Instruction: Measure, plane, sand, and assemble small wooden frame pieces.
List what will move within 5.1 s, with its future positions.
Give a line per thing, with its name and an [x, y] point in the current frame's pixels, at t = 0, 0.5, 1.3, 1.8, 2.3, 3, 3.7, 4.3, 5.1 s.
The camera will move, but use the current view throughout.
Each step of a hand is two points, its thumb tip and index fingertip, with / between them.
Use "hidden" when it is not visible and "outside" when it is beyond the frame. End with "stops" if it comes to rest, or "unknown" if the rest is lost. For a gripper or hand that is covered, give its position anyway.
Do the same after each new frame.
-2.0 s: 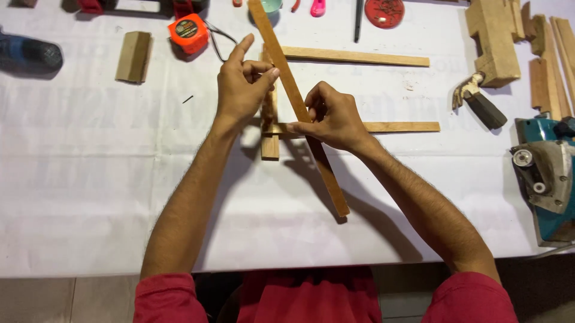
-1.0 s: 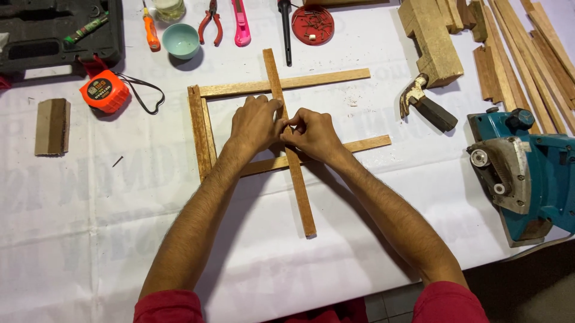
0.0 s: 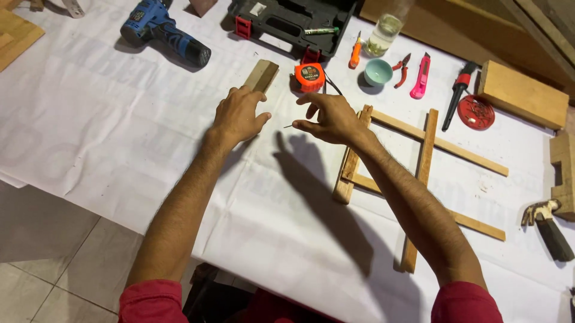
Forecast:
sanding block: [260, 81] [261, 69] [303, 46] [434, 108] [441, 143] [420, 150] [416, 137] [409, 156] [457, 159]
left hand: [269, 118]/[263, 100] [263, 83]/[245, 72] [301, 51]/[288, 45] [445, 93]/[433, 92] [443, 134]/[441, 127] [412, 154]/[425, 140] [408, 139]/[424, 130] [407, 166]/[416, 146] [468, 157]/[470, 151]
right hand: [295, 126]/[299, 103] [287, 83]/[293, 72] [370, 70]/[378, 57] [466, 115]/[455, 100] [448, 161]/[455, 145] [432, 164]/[436, 142] [426, 157]/[430, 131] [421, 172]/[425, 149] [482, 173]/[479, 157]

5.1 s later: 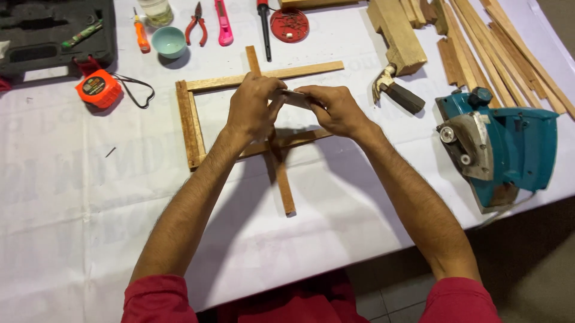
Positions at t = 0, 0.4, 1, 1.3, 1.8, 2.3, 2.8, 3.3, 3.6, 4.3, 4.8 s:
long brown wooden strip: [270, 132] [270, 132] [270, 132] [270, 132] [268, 126] [266, 109] [262, 103] stops
sanding block: [295, 99] [375, 116] [388, 127] [388, 127] [388, 127] [388, 127] [388, 127] [388, 127] [379, 125] [362, 106] [268, 102]
left hand: [286, 97]/[283, 91] [370, 114]/[370, 110] [334, 114]/[328, 103] [273, 110]/[266, 94] [257, 118]/[255, 97] [261, 110]/[254, 102] [261, 109]/[254, 101] [273, 97]/[268, 82] [348, 114]/[347, 100] [354, 116]/[357, 102] [272, 139]/[257, 119]
right hand: [309, 102]/[296, 90] [395, 127]/[386, 113] [351, 126]/[353, 118] [284, 122]/[286, 108] [266, 121]/[267, 101] [264, 103]/[263, 87] [261, 103]/[263, 91] [319, 98]/[321, 88] [371, 131]/[371, 110] [379, 110]/[373, 99] [275, 119]/[266, 96]

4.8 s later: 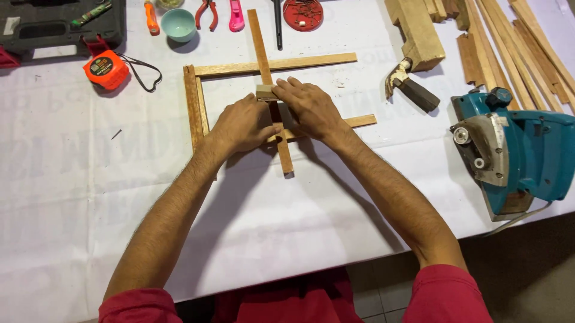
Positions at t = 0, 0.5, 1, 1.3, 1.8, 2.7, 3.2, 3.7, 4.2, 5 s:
sanding block: [277, 93] [271, 84] [269, 89] [276, 100] [273, 88] [276, 104] [274, 84] [270, 63] [270, 105] [331, 116]
left hand: [279, 133]/[264, 111] [281, 144]/[268, 110] [278, 147]/[262, 118] [275, 140]/[260, 131] [278, 144]/[263, 135] [273, 143]/[260, 136] [278, 145]/[265, 135] [281, 147]/[268, 137] [267, 140]/[254, 141] [318, 117]/[309, 99]
right hand: [283, 112]/[275, 87] [279, 89]/[266, 71] [278, 94]/[265, 77] [280, 114]/[270, 97] [280, 96]/[264, 73] [279, 121]/[267, 97] [282, 94]/[268, 71] [277, 76]/[262, 50] [273, 123]/[261, 99] [343, 124]/[331, 113]

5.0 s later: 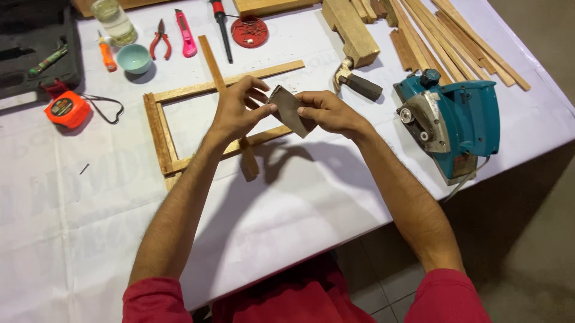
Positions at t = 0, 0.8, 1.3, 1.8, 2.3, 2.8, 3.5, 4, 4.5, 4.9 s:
long brown wooden strip: [227, 106] [227, 106] [227, 106] [231, 103] [216, 92] [154, 118] [33, 205] outside outside outside
sanding block: [292, 111] [356, 109] [349, 113] stops
left hand: [275, 108]/[265, 94] [348, 121]/[342, 109] [262, 105]/[255, 91] [213, 121]/[207, 107] [206, 95]/[206, 69] [129, 124]/[114, 106] [6, 220]/outside outside outside outside
right hand: [300, 111]/[288, 105] [365, 112]/[362, 101] [284, 92]/[282, 86] [222, 113]/[232, 86] [222, 111]/[218, 95] [182, 135]/[166, 120] [64, 209]/[52, 196] [23, 235]/[15, 225] [29, 244]/[25, 234] [31, 219]/[22, 199]

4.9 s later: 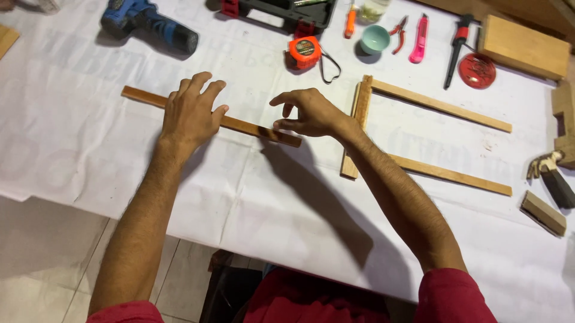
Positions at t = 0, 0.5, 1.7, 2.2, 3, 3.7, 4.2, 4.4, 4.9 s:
left hand: [225, 111]/[221, 87] [383, 103]/[394, 77] outside outside outside outside outside outside outside
right hand: [276, 126]/[273, 105] [422, 133]/[426, 109] outside outside outside outside outside outside outside

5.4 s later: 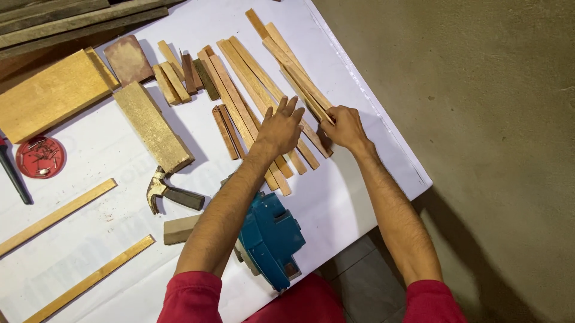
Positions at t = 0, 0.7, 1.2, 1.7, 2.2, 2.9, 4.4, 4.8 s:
short thin wooden slat: [306, 93] [293, 87] [185, 165] [51, 271] outside outside outside outside
left hand: [300, 129]/[300, 110] [277, 89]/[270, 78] [143, 165]/[145, 159] outside outside outside outside outside
right hand: [324, 122]/[326, 120] [330, 118]/[320, 106] [246, 190]/[235, 180] [118, 281]/[133, 275] outside outside [9, 289]/[12, 288] [23, 310]/[22, 292]

